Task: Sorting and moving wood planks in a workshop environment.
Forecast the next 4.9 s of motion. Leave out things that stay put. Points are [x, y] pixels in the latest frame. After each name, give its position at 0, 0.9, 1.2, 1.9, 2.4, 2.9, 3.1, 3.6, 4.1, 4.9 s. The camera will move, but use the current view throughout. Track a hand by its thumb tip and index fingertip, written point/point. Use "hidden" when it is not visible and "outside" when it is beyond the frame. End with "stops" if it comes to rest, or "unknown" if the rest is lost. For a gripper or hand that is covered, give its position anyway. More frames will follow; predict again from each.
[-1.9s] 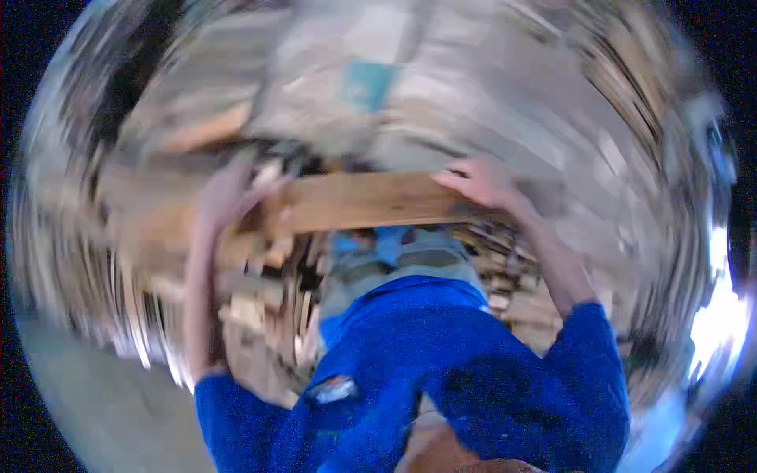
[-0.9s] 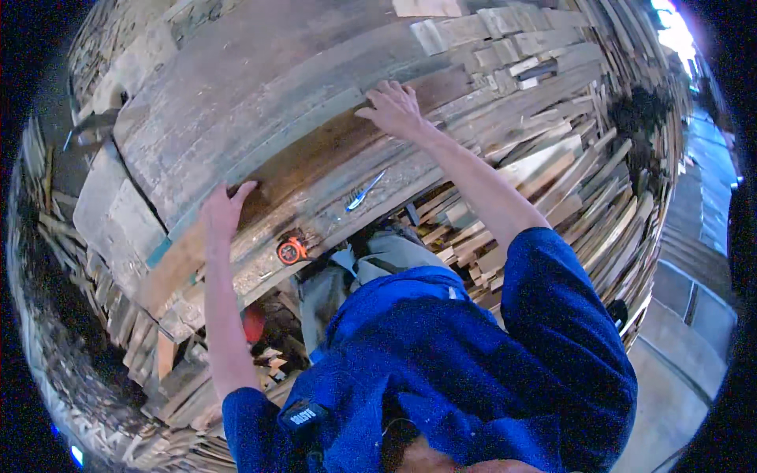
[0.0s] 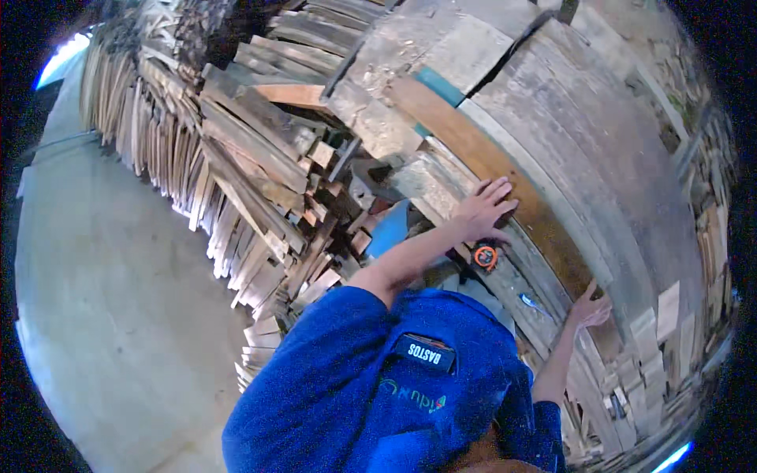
brown wooden plank: [526, 207] [542, 192] [550, 215] [552, 232] [541, 226] [536, 237] [542, 243] [553, 245] [508, 234] hidden
small brown wood offcut: hidden hidden [405, 108] [405, 108] [405, 117] [384, 114] [395, 190] hidden hidden hidden
sliding wooden saw table: [585, 177] [608, 167] [614, 186] [595, 188] [583, 183] [589, 189] stops
left hand: [507, 241]/[514, 201] [513, 235]/[517, 202] [511, 229]/[514, 193] [508, 233]/[512, 195] [401, 102]/[413, 74] [368, 138]/[363, 105] [366, 197]/[371, 172] unknown
right hand: [595, 279]/[605, 290] [610, 278]/[625, 290] [610, 272]/[627, 284] [599, 282]/[614, 286] [601, 294]/[608, 297] [596, 291]/[601, 294] [596, 290]/[600, 295] [593, 281]/[611, 284] [547, 348]/[556, 341] [175, 25]/[165, 19]

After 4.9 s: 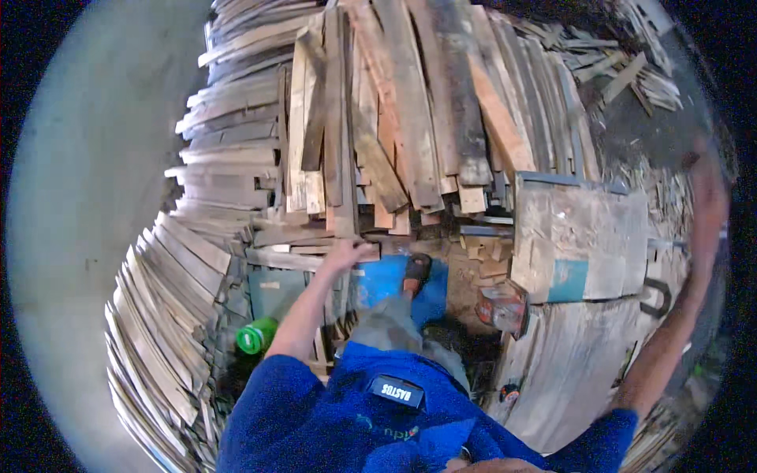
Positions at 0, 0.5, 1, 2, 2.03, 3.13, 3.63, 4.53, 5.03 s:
pale weathered plank: [339, 130] [332, 149] [348, 135] [548, 412] [546, 417] [551, 441] [558, 432] [525, 454] [520, 448]
sliding wooden saw table: [568, 367] [568, 367] [568, 367] [568, 367] [568, 367] [568, 367] [568, 367] [553, 421] [549, 430]
left hand: [369, 246]/[362, 242] [342, 188]/[316, 189] [371, 215]/[373, 218] [530, 342]/[531, 309] [532, 352]/[535, 321] [524, 420]/[535, 409] [517, 422]/[532, 412] [516, 433]/[535, 424] [515, 441]/[536, 431]
right hand: [704, 176]/[708, 151] [526, 306]/[534, 308] [529, 309]/[539, 310] [535, 411]/[538, 406] [531, 414]/[536, 409] [502, 448]/[509, 450] [502, 446]/[506, 451] [504, 457]/[502, 465] [506, 464]/[502, 471]

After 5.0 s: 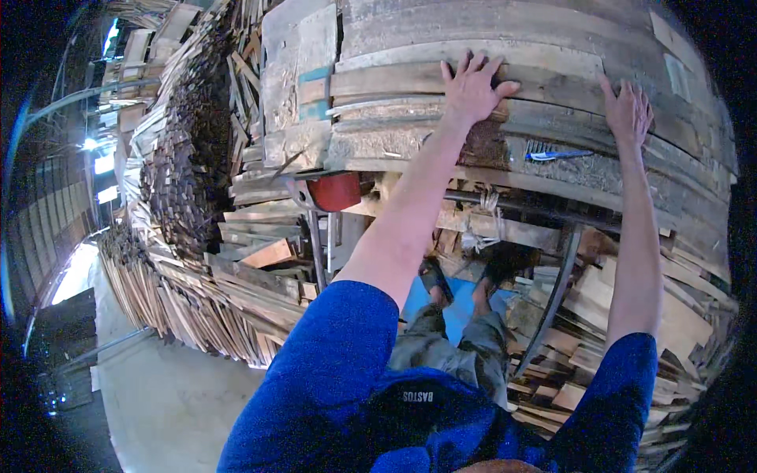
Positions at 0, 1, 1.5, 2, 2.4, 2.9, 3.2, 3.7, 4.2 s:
pale weathered plank: [503, 80] [476, 108] [483, 110] [485, 107] [487, 93] [485, 106] [398, 127] [111, 174] hidden
small pale wood offcut: hidden [328, 112] [333, 121] [336, 148] hidden hidden hidden hidden hidden
sliding wooden saw table: [509, 30] [478, 57] [474, 59] [480, 41] stops
left hand: [521, 89]/[501, 56] [310, 177]/[306, 175] [330, 124]/[318, 133] [325, 153]/[328, 158] outside [331, 259]/[336, 262] [423, 351]/[431, 350] [364, 319]/[372, 319] [361, 313]/[363, 319]
right hand: [603, 79]/[628, 81] [581, 77]/[598, 75] [586, 89]/[596, 80] [568, 84]/[584, 84] [555, 79]/[574, 70] [580, 110]/[590, 107] [482, 149]/[494, 142] [108, 173]/[115, 177] [307, 189]/[309, 167]

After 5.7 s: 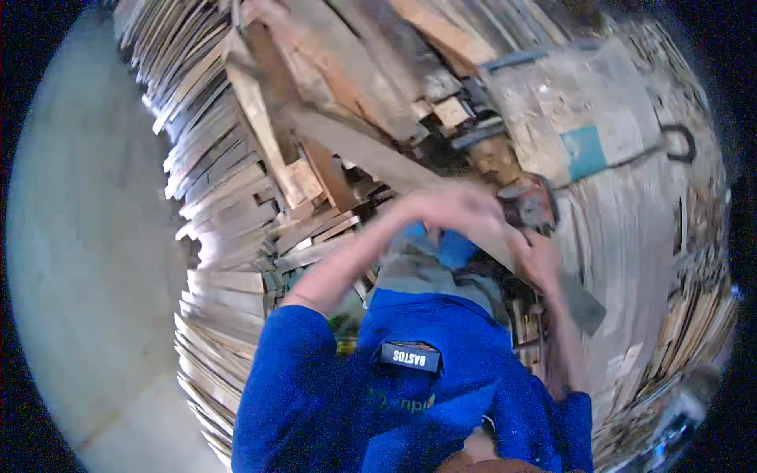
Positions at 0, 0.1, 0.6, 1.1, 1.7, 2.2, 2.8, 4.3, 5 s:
long grey plank: [432, 192] [481, 238] [558, 285] [587, 287] [596, 271] [581, 292] [536, 273] hidden hidden
left hand: [490, 235]/[493, 225] [490, 194]/[476, 170] [575, 261]/[569, 235] [623, 314]/[617, 288] [584, 343]/[583, 325] [547, 325]/[545, 318] [535, 355]/[529, 349] [520, 328]/[523, 312] [358, 214]/[350, 213]
right hand: [507, 239]/[521, 245] [554, 279]/[560, 281] [603, 352]/[615, 343] [603, 335]/[624, 330] [605, 317]/[621, 310] [602, 314]/[595, 314] [394, 380]/[382, 381] [610, 414]/[610, 403] [562, 223]/[579, 222]

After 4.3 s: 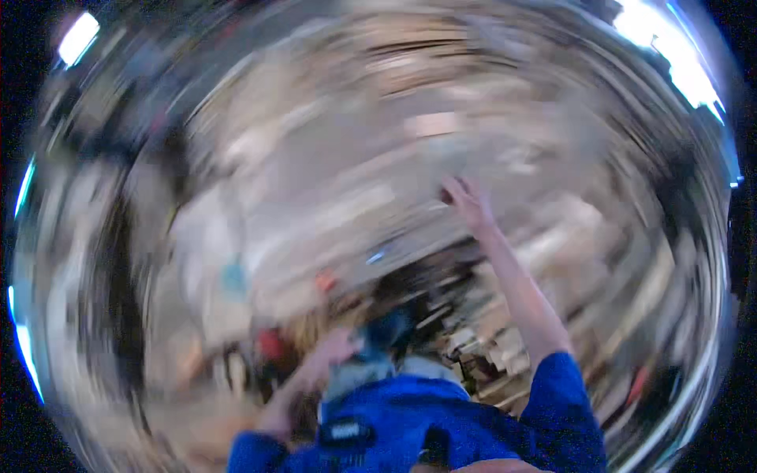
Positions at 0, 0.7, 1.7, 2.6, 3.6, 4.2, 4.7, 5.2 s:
long brown plank with nail holes: hidden [259, 445] [225, 451] [241, 434] [299, 391] [339, 340] [319, 330] [340, 318]
left hand: [367, 344]/[360, 336] [317, 441]/[322, 444] [258, 438]/[262, 429] [305, 392]/[316, 388] [257, 395]/[255, 390] [271, 376]/[261, 383] [276, 352]/[272, 359] [300, 348]/[298, 360]
right hand: [451, 179]/[445, 182] [286, 303]/[290, 280] [261, 331]/[271, 317] [282, 425]/[265, 405] [340, 359]/[366, 350] [306, 349]/[306, 331] [308, 358]/[315, 345] [340, 347]/[345, 335]

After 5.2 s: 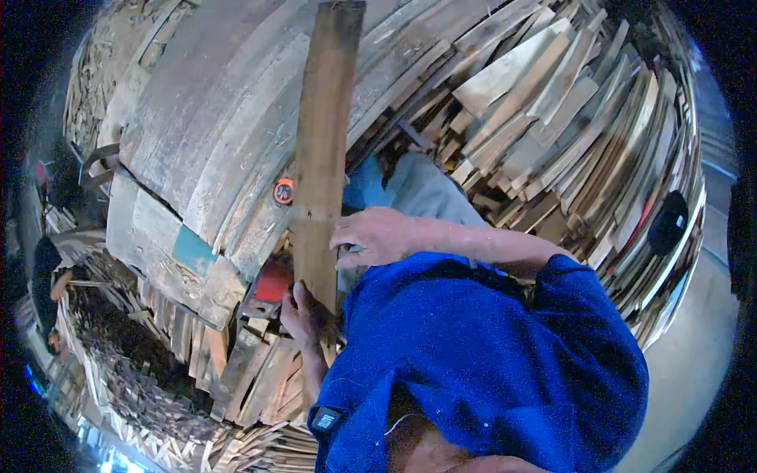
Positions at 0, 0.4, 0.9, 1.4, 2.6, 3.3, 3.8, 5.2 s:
long brown plank with nail holes: [316, 219] [313, 204] [288, 267] [317, 294] [309, 314] [322, 324] [288, 292] [280, 220]
blue pen: [334, 119] [334, 119] [334, 119] hidden hidden hidden hidden [307, 142]
left hand: [298, 283]/[303, 293] [300, 266]/[302, 272] [279, 315]/[279, 315] [306, 328]/[308, 328] [317, 344]/[331, 338] [320, 346]/[333, 343] [284, 324]/[294, 324] [273, 201]/[274, 213]
right hand: [345, 269]/[339, 247] [365, 235]/[363, 215] [313, 187]/[315, 170] [328, 144]/[323, 110] [329, 120]/[324, 93] [331, 136]/[326, 110] [320, 121]/[323, 108] [311, 154]/[327, 136]

